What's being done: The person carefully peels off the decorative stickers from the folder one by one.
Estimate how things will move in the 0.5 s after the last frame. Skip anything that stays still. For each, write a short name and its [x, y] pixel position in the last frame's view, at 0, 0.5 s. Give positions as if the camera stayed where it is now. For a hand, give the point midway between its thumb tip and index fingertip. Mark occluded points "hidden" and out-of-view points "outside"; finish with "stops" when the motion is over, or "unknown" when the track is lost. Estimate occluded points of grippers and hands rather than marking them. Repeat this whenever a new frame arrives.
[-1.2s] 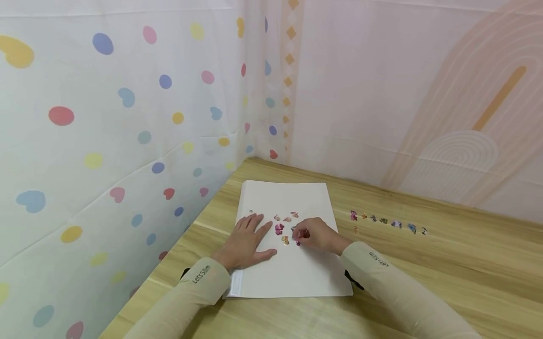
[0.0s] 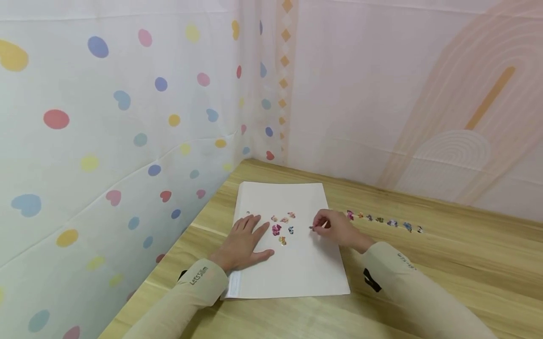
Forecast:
pink and purple sticker: [312, 228] [354, 220]
right hand: [302, 228] [341, 222]

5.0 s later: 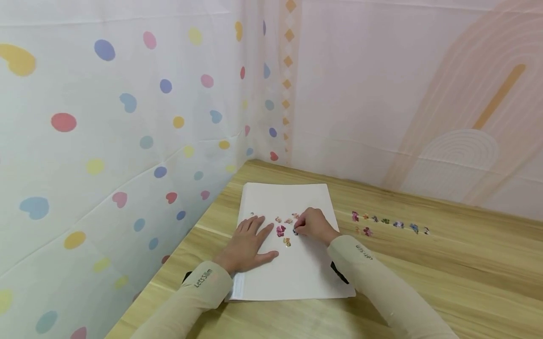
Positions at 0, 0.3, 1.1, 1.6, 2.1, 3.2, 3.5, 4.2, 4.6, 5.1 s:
small blue sticker: [295, 232] [295, 232] [296, 232] [296, 232] [319, 224] [380, 228] stops
right hand: [282, 230] [283, 229] [282, 228] [284, 233] [308, 222] [366, 228] stops

